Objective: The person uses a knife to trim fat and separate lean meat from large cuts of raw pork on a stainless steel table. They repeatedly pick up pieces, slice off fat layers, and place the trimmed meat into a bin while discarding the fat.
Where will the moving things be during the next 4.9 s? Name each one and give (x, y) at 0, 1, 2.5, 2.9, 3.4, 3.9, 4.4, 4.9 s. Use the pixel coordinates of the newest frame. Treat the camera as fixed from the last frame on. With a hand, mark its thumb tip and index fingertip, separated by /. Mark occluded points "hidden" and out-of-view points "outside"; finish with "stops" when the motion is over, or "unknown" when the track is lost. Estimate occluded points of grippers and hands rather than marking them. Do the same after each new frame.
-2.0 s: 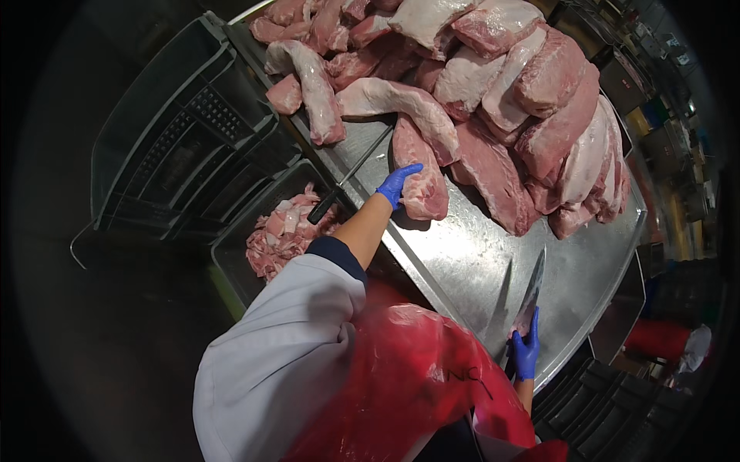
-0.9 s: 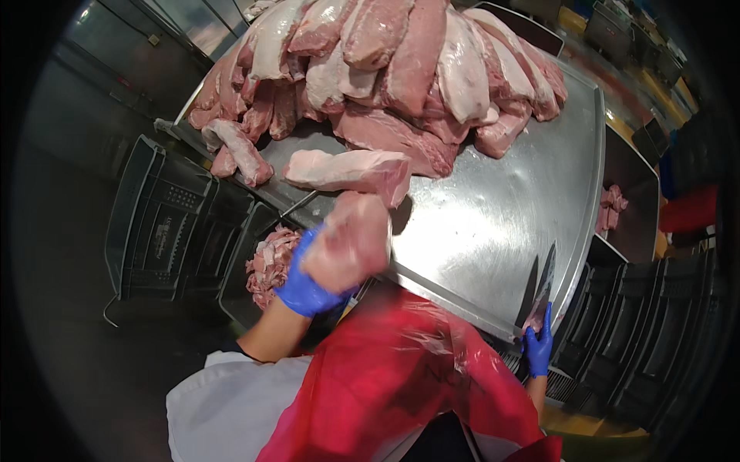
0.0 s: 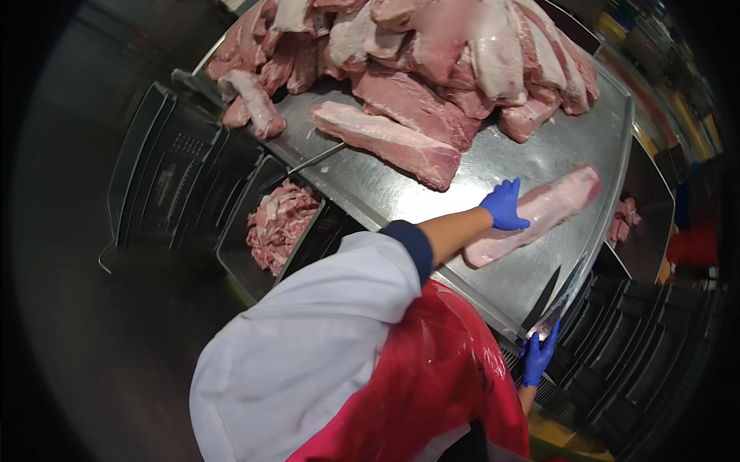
large knife with black handle: (552, 314) (465, 142) (432, 191) (317, 192) (300, 98) (314, 166) (509, 271) (555, 348)
honing steel rod: (305, 165) (301, 200) (396, 238) (344, 186) (294, 182) (312, 217) (283, 140) hidden
left hand: (525, 227)/(515, 178) (266, 232)/(262, 230) (349, 247)/(345, 238) (300, 232)/(304, 247) (235, 229)/(228, 222) (262, 243)/(262, 235) (277, 160)/(268, 156) (550, 221)/(572, 177)
right hand: (535, 333)/(558, 318) (450, 156)/(458, 153) (427, 221)/(447, 192) (334, 227)/(318, 188) (304, 159)/(307, 158) (328, 204)/(330, 217) (486, 300)/(480, 298) (531, 356)/(524, 353)

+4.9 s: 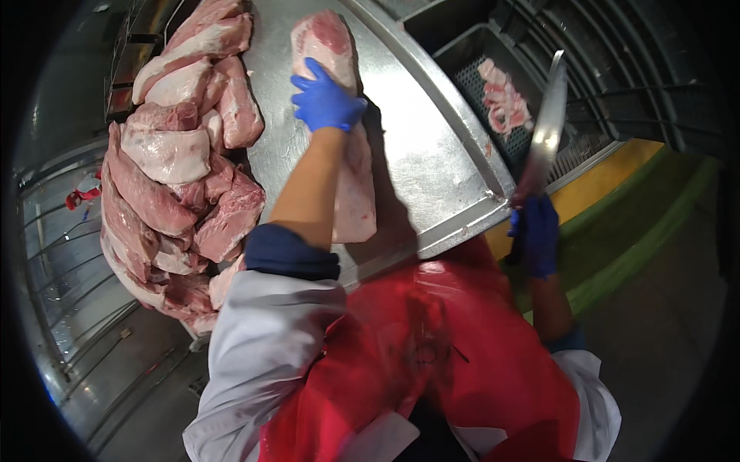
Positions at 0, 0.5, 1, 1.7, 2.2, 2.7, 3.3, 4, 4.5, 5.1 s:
large knife with black handle: (541, 150) (587, 164) (557, 117) (340, 58) (325, 91) (319, 75) (303, 55) (295, 79) (328, 78) (331, 85)
long pork loin: (338, 129) (268, 142) (273, 146) (300, 137) (302, 136) (297, 129) (288, 138) (280, 139) (311, 138) (314, 145)
left hand: (362, 100)/(306, 63) (237, 122)/(241, 115) (246, 121)/(250, 115) (293, 107)/(278, 78) (298, 111)/(277, 81) (288, 108)/(274, 80) (272, 114)/(268, 97) (260, 114)/(260, 113) (301, 94)/(258, 75) unknown
right hand: (529, 196)/(522, 201) (564, 204)/(560, 201) (541, 177)/(539, 169) (304, 46)/(305, 54) (298, 72)/(315, 39) (329, 122)/(334, 82) (300, 83)/(309, 57) (304, 101)/(305, 64) (338, 91)/(338, 57) (336, 105)/(332, 68)

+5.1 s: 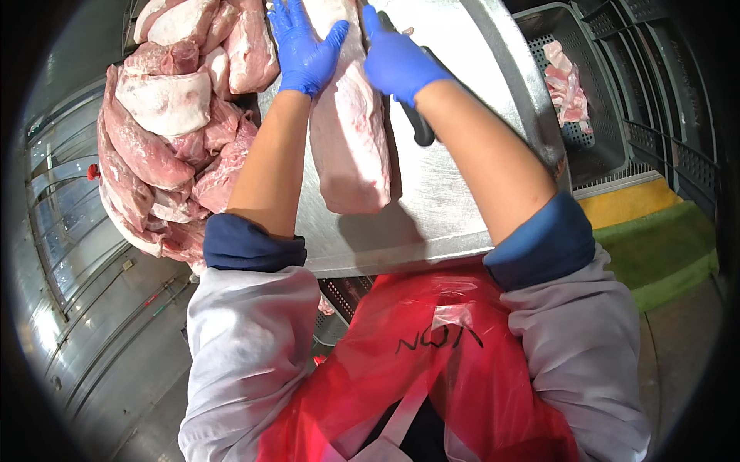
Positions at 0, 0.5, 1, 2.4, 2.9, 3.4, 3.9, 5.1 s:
large knife with black handle: (370, 32) (374, 81) (425, 293) (378, 208) (382, 213) (373, 278) (416, 211) (526, 77)
long pork loin: (339, 107) (341, 119) (348, 101) (329, 141) stops
small flat pork scrap: outside outside outside outside outside outside outside (257, 291)
reddish strip of pork trimming: hidden hidden hidden (282, 193) (243, 218) (232, 344) (291, 342) hidden
right hand: (374, 59)/(374, 12) (386, 113)/(384, 64) (446, 323)/(446, 288) (392, 213)/(360, 175) (373, 218)/(356, 182) (397, 290)/(362, 264) (463, 253)/(435, 200) (556, 153)/(556, 82)

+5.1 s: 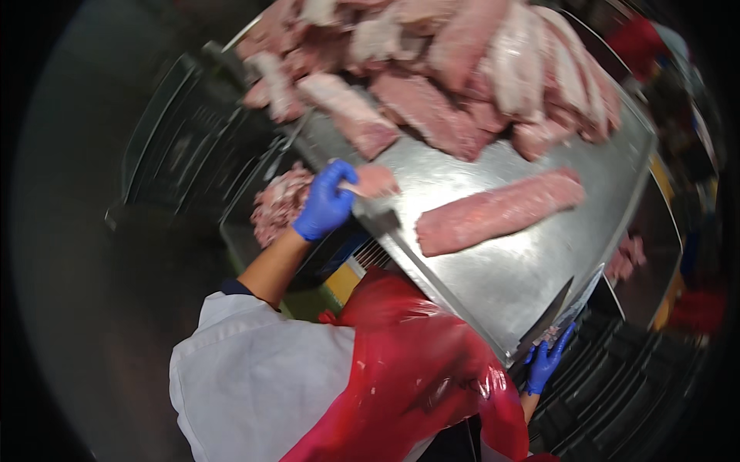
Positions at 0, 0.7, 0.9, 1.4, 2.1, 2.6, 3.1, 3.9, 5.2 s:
large knife with black handle: (569, 312) (537, 294) (530, 375) (536, 351) (531, 240) (540, 206) (538, 291) (523, 211) (478, 178)
long pork loin: (499, 210) (504, 207) (505, 212) (497, 220) (495, 195) (495, 193) (500, 191) (488, 206) (488, 206)
left hand: (348, 192)/(353, 183) (490, 239)/(500, 198) (488, 219)/(503, 201) (475, 245)/(497, 193) (470, 200)/(491, 180) (470, 197)/(492, 180) (486, 176)/(491, 159) (521, 191)/(507, 186) (545, 189)/(539, 187)
right hand: (543, 342)/(572, 325) (512, 326)/(547, 308) (493, 390)/(527, 387) (501, 371)/(526, 363) (522, 258)/(545, 241) (531, 227)/(553, 205) (515, 322)/(545, 303) (511, 238)/(533, 215) (462, 226)/(467, 216)

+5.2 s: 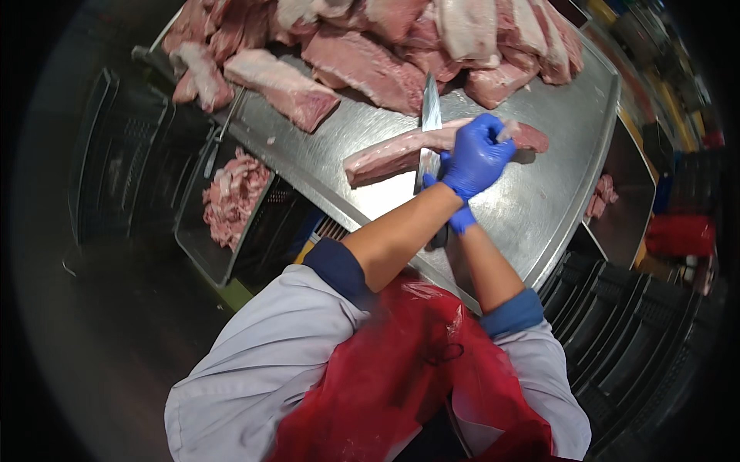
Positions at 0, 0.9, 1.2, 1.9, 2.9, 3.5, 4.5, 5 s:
large knife with black handle: (430, 133) (344, 221) (398, 217) (529, 220) (495, 190) (474, 243) (488, 180) (476, 153)
long pork loin: (439, 148) (439, 148) (439, 148) (448, 174) (448, 166) (450, 163) (443, 161) (443, 161)
long wide strip of pork fat: (474, 131) (589, 175) (289, 166) hidden hidden hidden hidden hidden
left hand: (510, 137)/(503, 136) (586, 198)/(576, 192) (123, 226)/(119, 183) (410, 215)/(416, 164) (402, 182)/(425, 142) (410, 181)/(427, 140) (503, 151)/(490, 157) (490, 153)/(484, 155)
right hand: (421, 186)/(424, 175) (354, 245)/(352, 208) (406, 236)/(404, 196) (510, 241)/(538, 225) (479, 214)/(505, 195) (467, 281)/(491, 252) (482, 210)/(496, 180) (474, 185)/(485, 151)

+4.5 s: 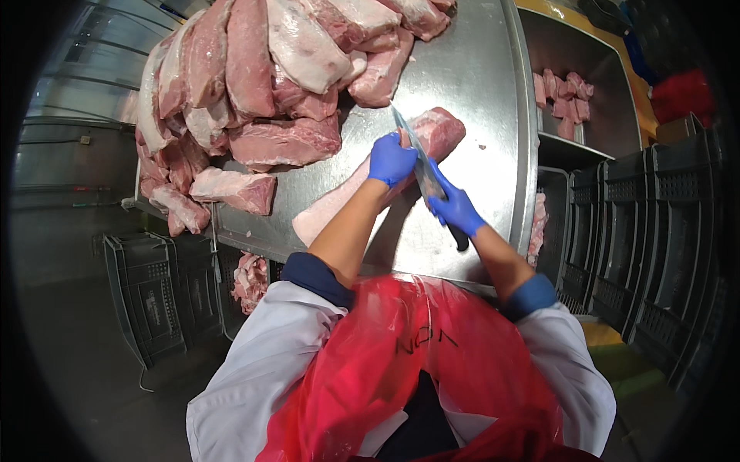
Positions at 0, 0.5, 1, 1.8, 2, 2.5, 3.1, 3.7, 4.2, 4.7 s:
large knife with black handle: (422, 167) (394, 153) (403, 204) (366, 240) (343, 182) (310, 251) (426, 194) (451, 168) (437, 196) (477, 145)
long pork loin: (382, 173) (382, 173) (382, 173) (382, 173) (382, 173) (382, 173) (382, 173) (371, 184) (382, 173) (399, 158)
thin strip of pork fat: (404, 139) (393, 138) (371, 138) (325, 159) (347, 155) (123, 274) (200, 326) hidden hidden hidden
left hand: (411, 137)/(408, 149) (400, 147)/(398, 152) (381, 145)/(379, 148) (341, 168)/(342, 171) (363, 169)/(357, 173) (120, 278)/(122, 271) (180, 323)/(181, 319) (294, 242)/(283, 226) (357, 189)/(356, 172) (420, 115)/(405, 117)
right hand: (432, 198)/(430, 163) (409, 181)/(403, 145) (413, 220)/(404, 183) (381, 259)/(368, 221) (359, 224)/(356, 219) (337, 274)/(324, 249) (425, 229)/(441, 192) (450, 182)/(462, 153) (442, 235)/(448, 196) (470, 172)/(487, 142)

